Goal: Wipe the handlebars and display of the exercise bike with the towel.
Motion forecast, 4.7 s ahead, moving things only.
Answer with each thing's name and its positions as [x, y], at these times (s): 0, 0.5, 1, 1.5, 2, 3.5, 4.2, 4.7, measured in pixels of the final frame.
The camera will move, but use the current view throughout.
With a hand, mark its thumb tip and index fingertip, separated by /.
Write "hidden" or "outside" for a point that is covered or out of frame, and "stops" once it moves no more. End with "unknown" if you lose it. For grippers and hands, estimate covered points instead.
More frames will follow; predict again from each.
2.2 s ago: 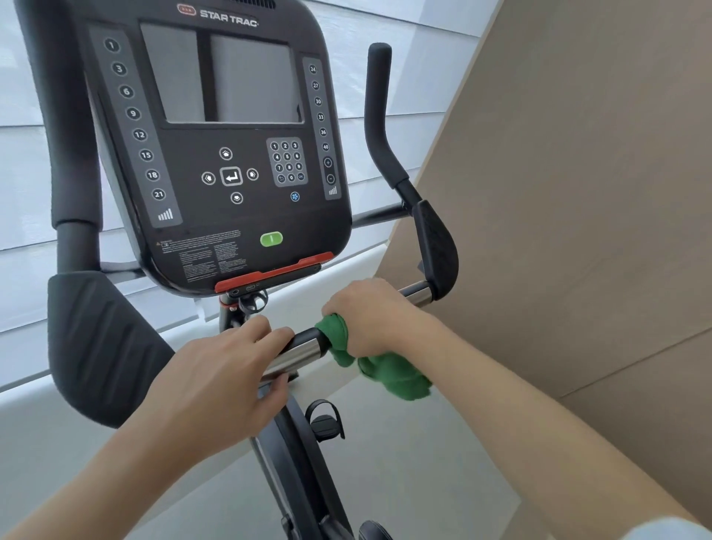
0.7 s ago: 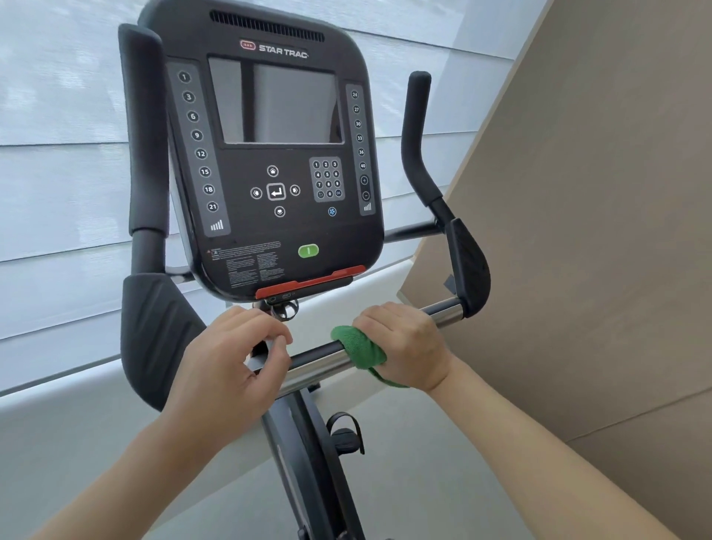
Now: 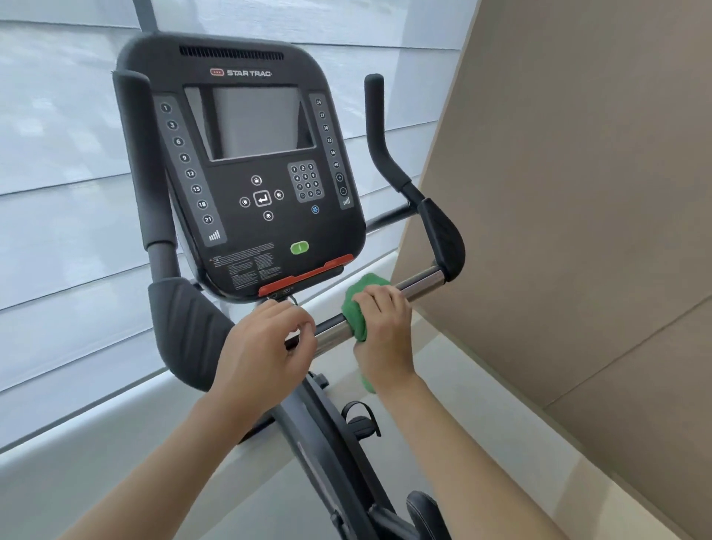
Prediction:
green towel: [358, 314] [278, 378] outside outside outside outside outside outside
left hand: [306, 325]/[312, 338] [211, 422]/[236, 408] outside/[153, 521] outside outside outside outside outside
right hand: [366, 341]/[356, 304] [282, 391]/[267, 345] outside/[214, 521] outside outside outside outside outside

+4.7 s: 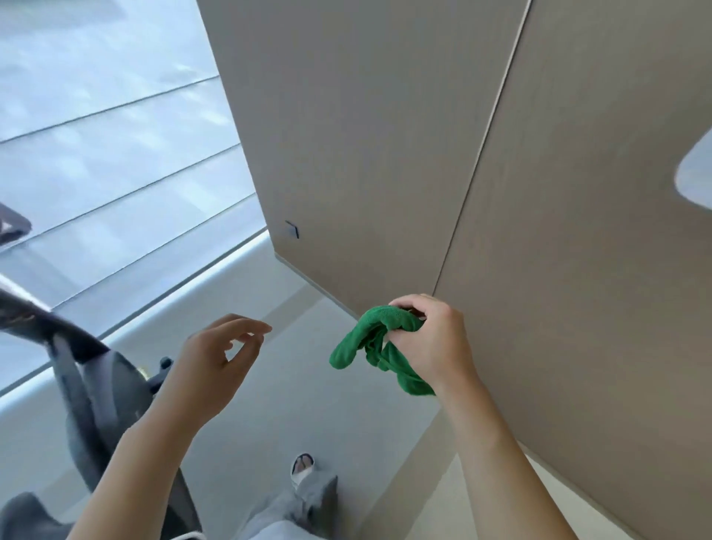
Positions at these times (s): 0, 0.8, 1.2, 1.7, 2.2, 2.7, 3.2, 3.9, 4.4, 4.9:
green towel: [378, 342] [248, 193] [196, 175] [101, 151] outside outside outside outside outside outside
left hand: [257, 337]/[274, 334] [159, 206]/[168, 203] [118, 200]/[126, 196] [31, 192]/[35, 190] outside outside outside outside outside outside
right hand: [396, 335]/[386, 316] [258, 186]/[246, 173] [204, 164]/[193, 155] [101, 145]/[82, 134] outside outside outside outside outside outside

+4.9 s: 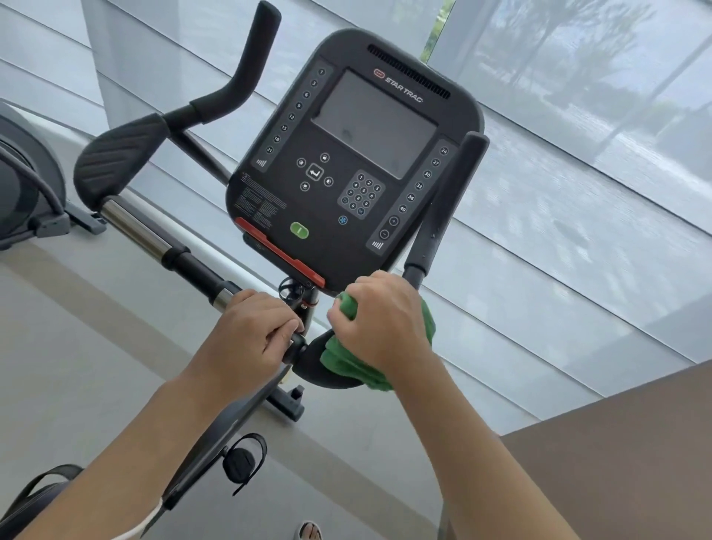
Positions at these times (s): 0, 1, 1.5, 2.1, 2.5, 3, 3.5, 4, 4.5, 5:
green towel: [365, 347] [346, 357] [343, 360] [350, 370] [374, 359] [351, 354] [349, 368] [329, 356] [405, 325] [370, 362]
left hand: [289, 323]/[295, 336] [288, 324]/[291, 333] [288, 322]/[292, 333] [284, 323]/[290, 333] [286, 323]/[292, 334] [285, 321]/[291, 334] [282, 324]/[290, 334] [283, 323]/[288, 334] [287, 325]/[294, 335] [344, 314]/[366, 304]
right hand: [346, 301]/[366, 323] [303, 318]/[323, 352] [300, 343]/[321, 335] [291, 318]/[335, 328] [342, 308]/[371, 320] [341, 281]/[369, 306] [303, 332]/[343, 339] [328, 298]/[343, 329] [429, 286]/[425, 287] [357, 372]/[390, 339]

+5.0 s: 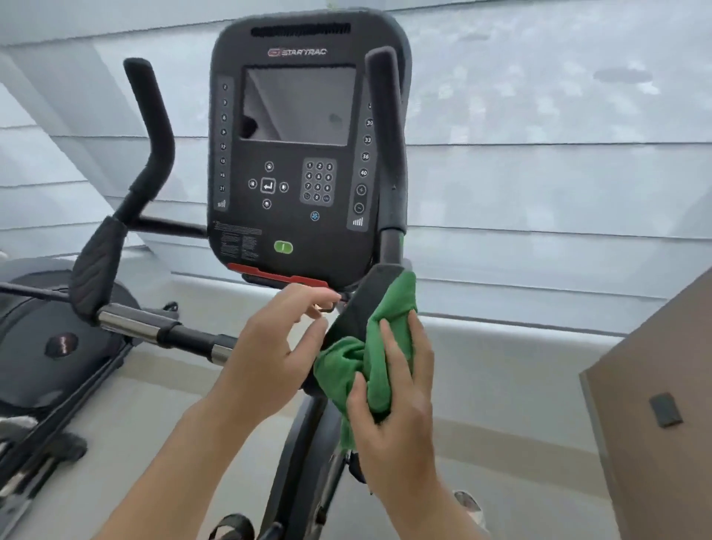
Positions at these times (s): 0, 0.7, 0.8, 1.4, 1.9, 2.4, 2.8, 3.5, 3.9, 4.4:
green towel: [369, 354] [367, 342] [363, 359] [379, 349] [442, 226] [410, 106] [398, 121] [400, 120] [372, 118] [385, 194]
left hand: [319, 319]/[337, 299] [326, 319]/[347, 307] [321, 317]/[347, 307] [325, 310]/[349, 303] [355, 244]/[372, 232] [351, 185]/[368, 175] [348, 203]/[364, 186] [347, 223]/[366, 212] [351, 225]/[371, 214] [365, 254]/[378, 246]
right hand: [359, 371]/[381, 321] [382, 292]/[404, 249] [377, 326]/[408, 279] [388, 282]/[401, 240] [441, 160]/[439, 132] [385, 30]/outside [333, 77]/[373, 74] [336, 84]/[361, 79] [344, 33]/[372, 65] [382, 157]/[387, 132]

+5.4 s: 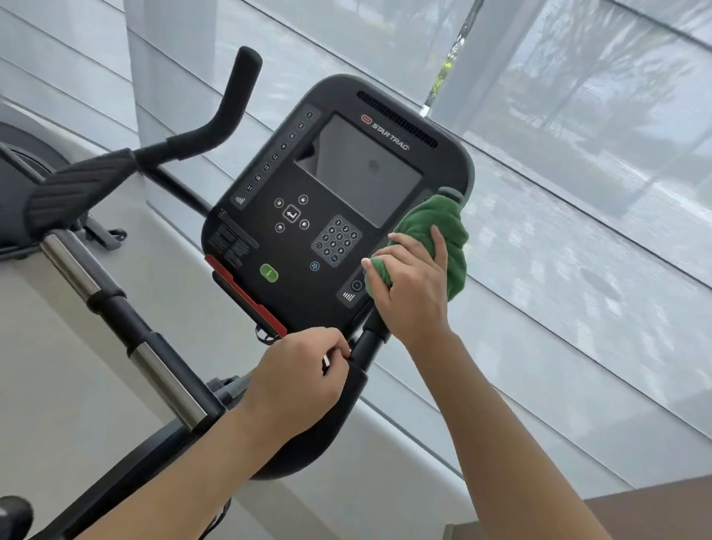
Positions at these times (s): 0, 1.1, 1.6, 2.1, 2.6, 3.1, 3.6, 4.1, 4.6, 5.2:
green towel: [427, 245] [406, 280] [361, 328] [345, 378] [433, 349] [428, 248] [397, 342] [439, 212] [438, 223] [434, 240]
left hand: [336, 348]/[346, 356] [308, 364]/[303, 383] [293, 340]/[293, 358] [309, 348]/[321, 355] [357, 327]/[367, 324] [365, 346]/[378, 325] [361, 339]/[367, 337] [357, 337]/[368, 344] [361, 336]/[367, 343] [358, 343]/[363, 343]
right hand: [372, 255]/[376, 267] [359, 281]/[374, 300] [343, 315]/[356, 357] [339, 393]/[335, 378] [459, 324]/[443, 315] [419, 233]/[450, 207] [404, 314]/[395, 322] [437, 172]/[451, 163] [429, 205]/[455, 196] [426, 257]/[457, 229]

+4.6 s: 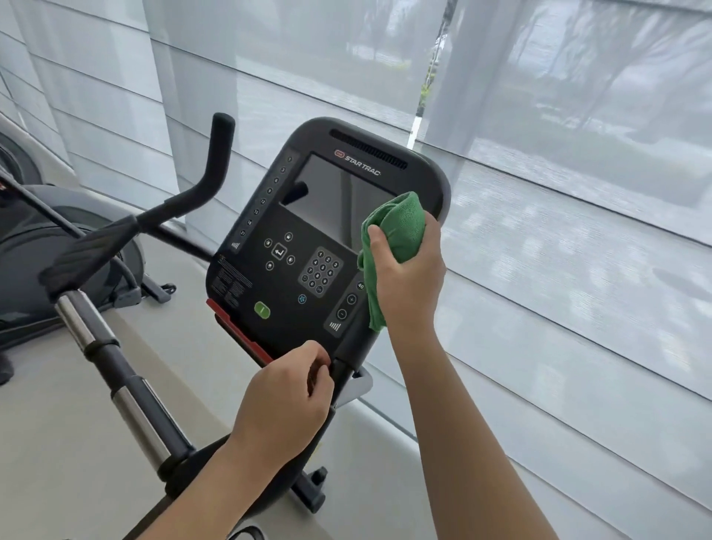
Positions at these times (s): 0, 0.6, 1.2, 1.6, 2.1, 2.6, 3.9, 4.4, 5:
green towel: [392, 243] [390, 260] [392, 222] [344, 329] [229, 449] [232, 444] [89, 331] [141, 428] [283, 399]
left hand: [325, 367]/[328, 374] [322, 374]/[324, 374] [288, 397]/[298, 402] [287, 395]/[295, 400] [188, 416]/[193, 423] [92, 473]/[107, 439] outside [23, 448]/[42, 444] [157, 450]/[179, 427]
right hand: [376, 226]/[407, 213] [385, 278]/[411, 246] [417, 202]/[413, 189] [329, 345]/[339, 314] [221, 456]/[217, 414] [171, 479]/[200, 431] [44, 294]/[83, 292] [119, 414]/[141, 383] [287, 390]/[262, 362]

